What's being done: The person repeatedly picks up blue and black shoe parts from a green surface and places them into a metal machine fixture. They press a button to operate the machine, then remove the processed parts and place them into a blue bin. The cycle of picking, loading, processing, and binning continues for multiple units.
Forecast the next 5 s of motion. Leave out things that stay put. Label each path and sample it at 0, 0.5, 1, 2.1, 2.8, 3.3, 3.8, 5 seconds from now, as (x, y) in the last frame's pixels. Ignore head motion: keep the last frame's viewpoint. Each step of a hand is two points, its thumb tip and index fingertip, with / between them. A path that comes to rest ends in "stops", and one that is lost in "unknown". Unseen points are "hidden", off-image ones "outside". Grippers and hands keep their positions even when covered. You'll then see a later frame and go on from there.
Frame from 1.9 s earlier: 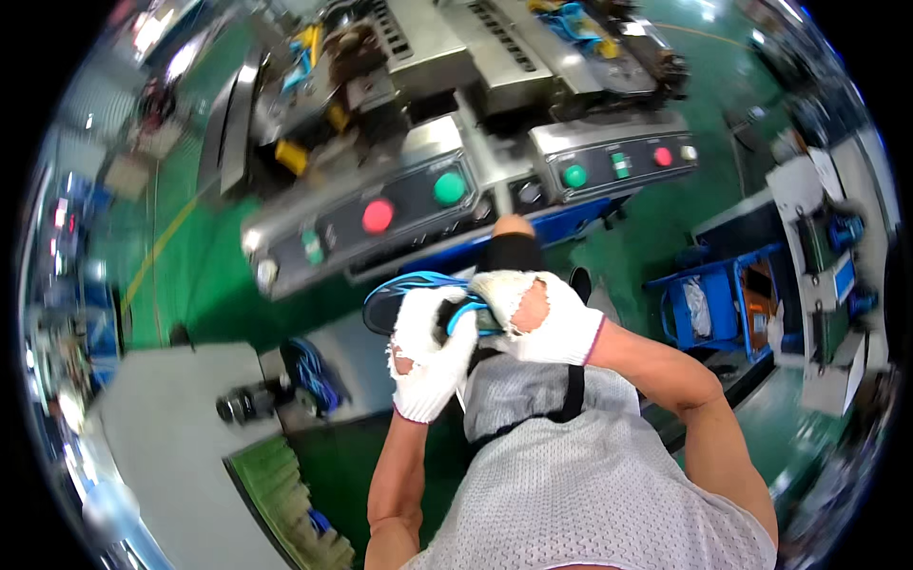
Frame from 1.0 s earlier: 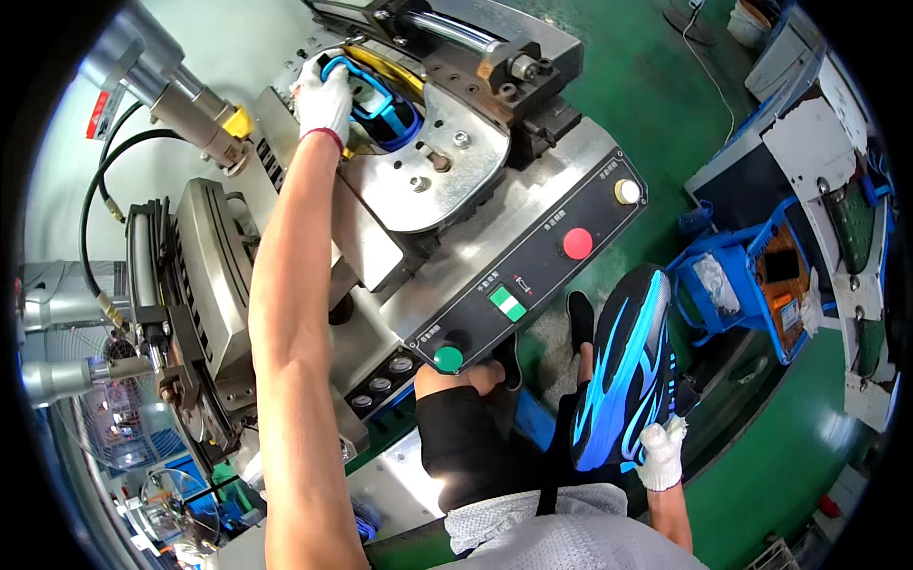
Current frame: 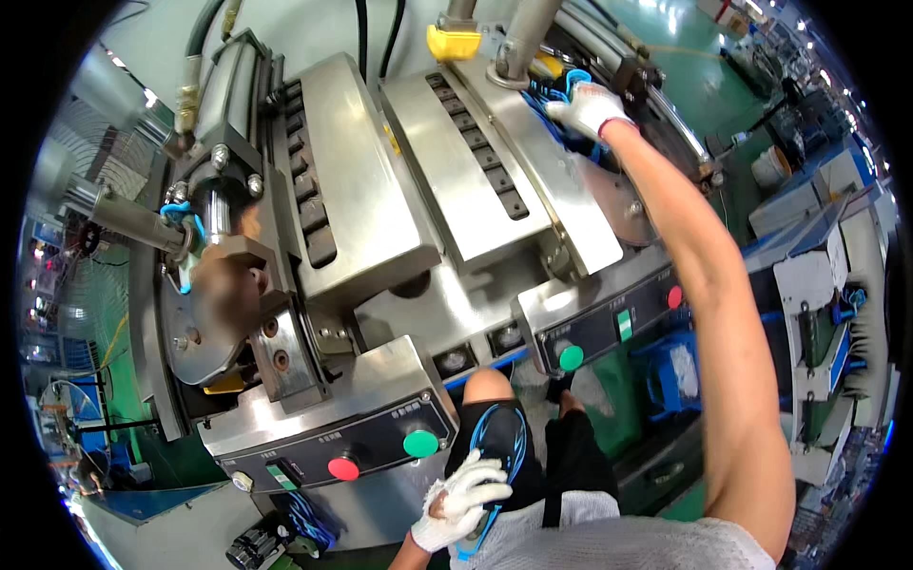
blue and black sneaker: (568, 111) (588, 94) stops
blue and black sneaker: (492, 470) (496, 488) (587, 501) (848, 376) hidden hidden hidden hidden
blue and black sneaker: (181, 235) (181, 235) (181, 235) (181, 235) (181, 235) (181, 235) (181, 235) (255, 249)
blue and black sneaker: hidden hidden hidden hidden outside outside outside (582, 448)
left hand: (479, 507)/(508, 493) (498, 493)/(518, 478) (574, 472)/(588, 454) (593, 492)/(589, 446) outside outside outside (261, 220)/(224, 211)
right hand: (548, 106)/(571, 92) (547, 328)/(575, 254) (597, 509)/(638, 442) (830, 379)/(826, 397) (640, 396)/(650, 369) (658, 352)/(662, 328) (479, 515)/(457, 482) (612, 510)/(616, 454)

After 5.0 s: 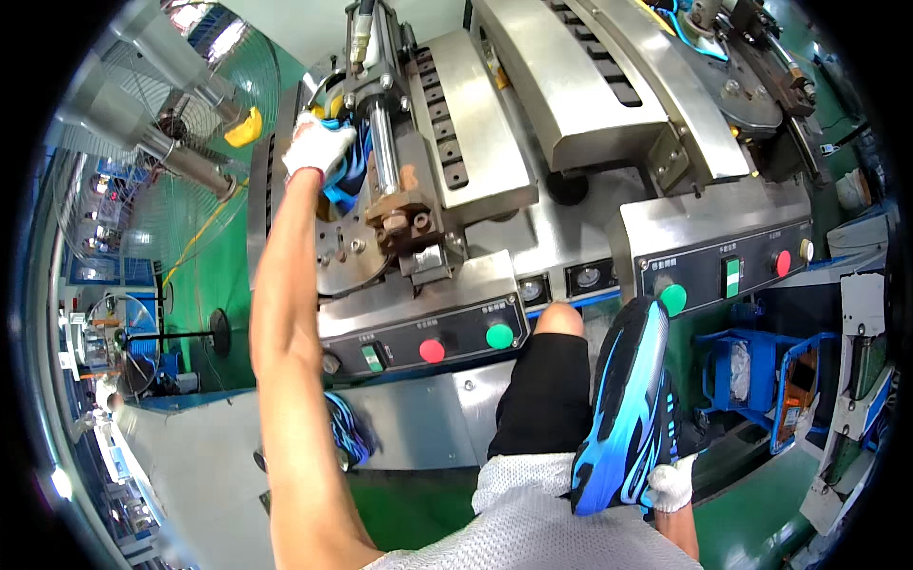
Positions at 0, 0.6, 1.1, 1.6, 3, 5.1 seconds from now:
blue and black sneaker: (344, 160) (331, 395) (394, 421) (388, 411) (850, 418) hidden
blue and black sneaker: (631, 406) (500, 384) (309, 169) (308, 175) hidden hidden
left hand: (354, 132)/(316, 123) (318, 442)/(279, 430) (398, 452)/(374, 443) (398, 438)/(374, 429) (745, 516)/(792, 506) (380, 565)/(379, 565)
right hand: (643, 478)/(660, 422) (569, 403)/(568, 380) (331, 130)/(342, 120) (320, 151)/(341, 125) (834, 442)/(841, 445) (677, 334)/(680, 300)

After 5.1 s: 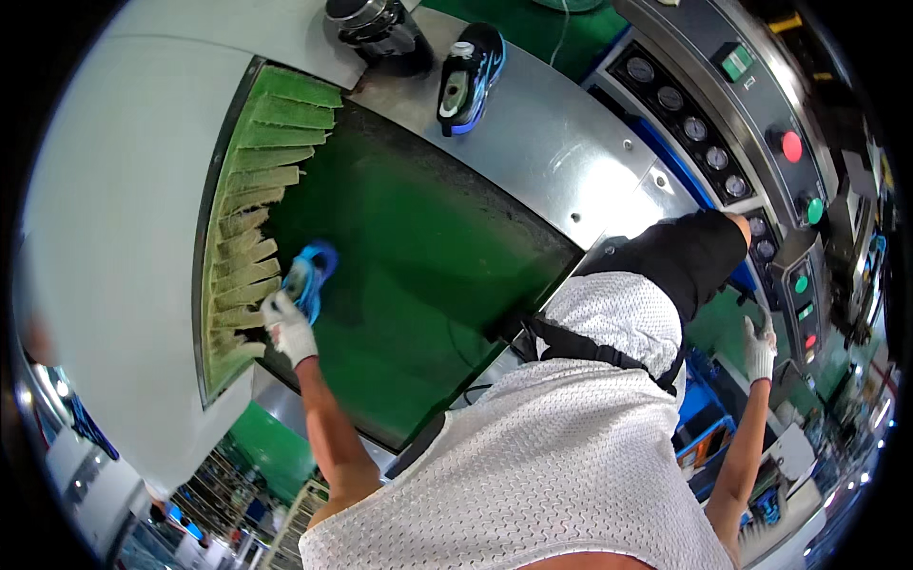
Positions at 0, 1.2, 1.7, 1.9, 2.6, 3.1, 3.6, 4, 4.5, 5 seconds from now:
blue and black sneaker: hidden hidden (861, 224) hidden (764, 274) (764, 273) (748, 297) (777, 449) (706, 532) hidden
blue and black sneaker: (305, 285) (779, 375) (760, 370) (777, 376) (872, 236) (877, 226) hidden hidden hidden hidden
left hand: (280, 305)/(274, 305) (875, 280)/(889, 257) unknown
right hand: (747, 315)/(762, 300) (744, 383)/(735, 375) (723, 387)/(716, 393) (739, 391)/(736, 396) (875, 230)/(875, 243) (867, 229)/(872, 238) (789, 262)/(817, 261) (721, 417)/(745, 446) (698, 521)/(701, 529) (713, 489)/(715, 494)

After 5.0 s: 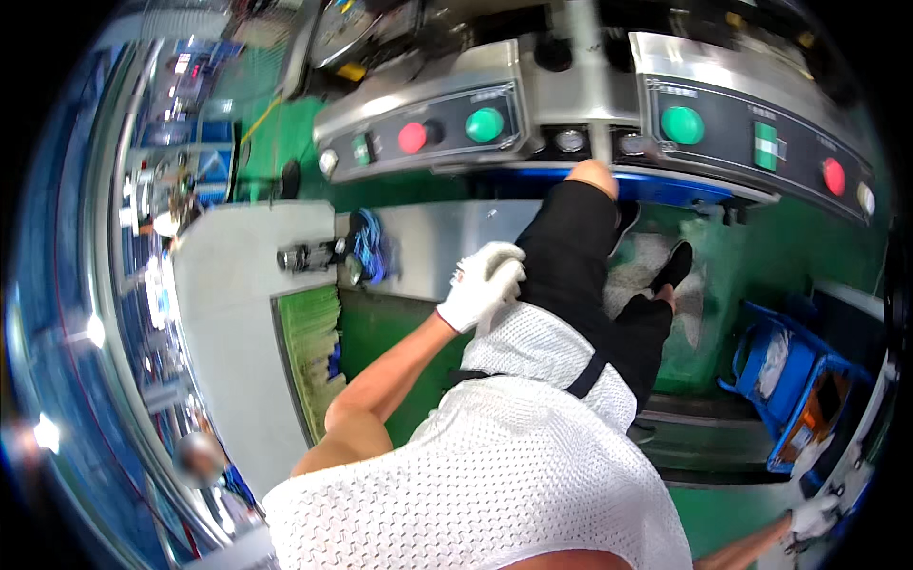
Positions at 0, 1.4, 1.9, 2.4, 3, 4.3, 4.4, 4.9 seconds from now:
blue and black sneaker: outside outside outside outside (417, 11) (397, 243) (396, 237) (399, 246)
blue and black sneaker: hidden (335, 340) (344, 329) (371, 266) (625, 270) outside outside outside
left hand: (514, 267)/(519, 261) (341, 333)/(326, 346) (348, 330)/(345, 329) (408, 267)/(406, 245) outside (415, 278)/(396, 263) (417, 268)/(397, 253) (405, 258)/(402, 245)
right hand: (831, 478)/(837, 482) (749, 260)/(755, 248) (479, 271)/(484, 239) (424, 299)/(434, 254) (612, 350)/(643, 299) outside outside (483, 180)/(478, 125)

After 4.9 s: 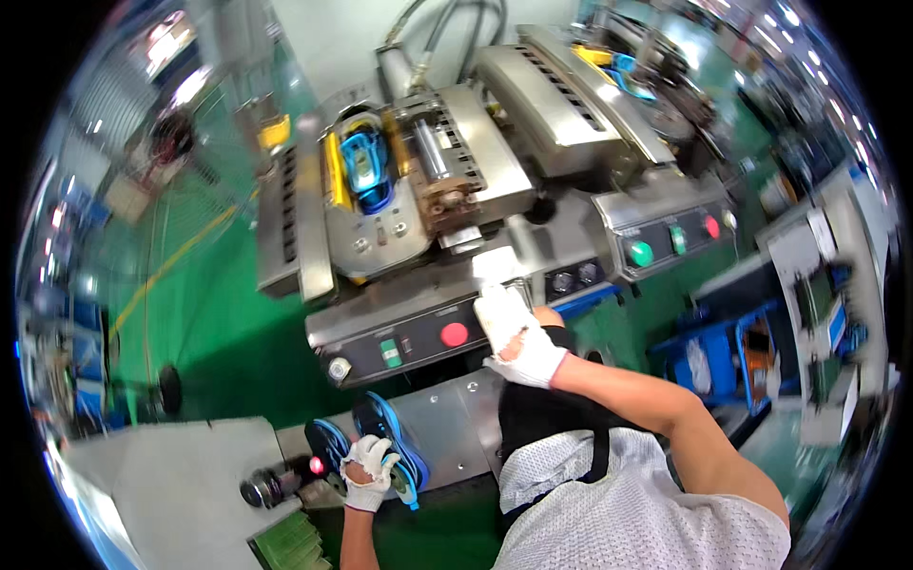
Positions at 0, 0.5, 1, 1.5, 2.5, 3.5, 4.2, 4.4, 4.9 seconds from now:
blue and black sneaker: (389, 447) (634, 386) (823, 302) hidden hidden hidden hidden hidden hidden
blue and black sneaker: (625, 74) (625, 74) (625, 74) (625, 74) (625, 74) (625, 74) (625, 74) (600, 121) (688, 137)
blue and black sneaker: hidden hidden hidden hidden outside (466, 468) (683, 341) (678, 350) (704, 289)
left hand: (397, 458)/(387, 446) (608, 369)/(608, 365) (746, 403)/(772, 377) (607, 401)/(604, 384) outside (471, 461)/(464, 454) (616, 103)/(583, 79) (599, 94)/(586, 82) (644, 103)/(653, 91)
right hand: (482, 353)/(472, 303) (583, 453)/(609, 374) (815, 304)/(817, 306) (818, 293)/(826, 296) (641, 284)/(631, 257) (493, 465)/(493, 450) (687, 378)/(679, 381) (678, 391)/(681, 403) (705, 333)/(708, 320)

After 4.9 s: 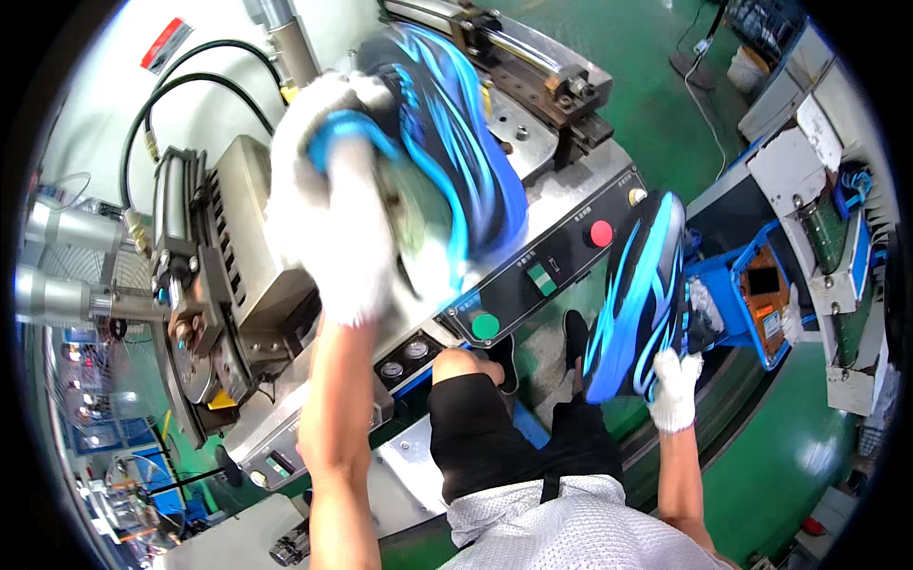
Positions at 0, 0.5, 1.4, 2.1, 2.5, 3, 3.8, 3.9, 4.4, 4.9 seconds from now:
blue and black sneaker: (428, 150) (440, 448) (447, 474) (801, 450) (874, 341) (872, 331) (869, 314) stops
blue and black sneaker: (642, 299) (434, 86) (403, 66) stops
blue and black sneaker: hidden hidden hidden hidden hidden hidden outside outside outside (412, 476)
left hand: (343, 129)/(347, 94) (452, 484)/(472, 471) (464, 462)/(469, 444) (758, 513)/(809, 493) (651, 471)/(673, 445) (550, 449)/(548, 436) outside outside outside (317, 502)/(276, 451)
right hand: (654, 355)/(663, 329) (424, 76)/(461, 56) (440, 326)/(441, 267) (744, 471)/(780, 447) (868, 329)/(868, 335) (844, 309)/(857, 311) outside outside (444, 518)/(438, 505) (391, 483)/(391, 481)

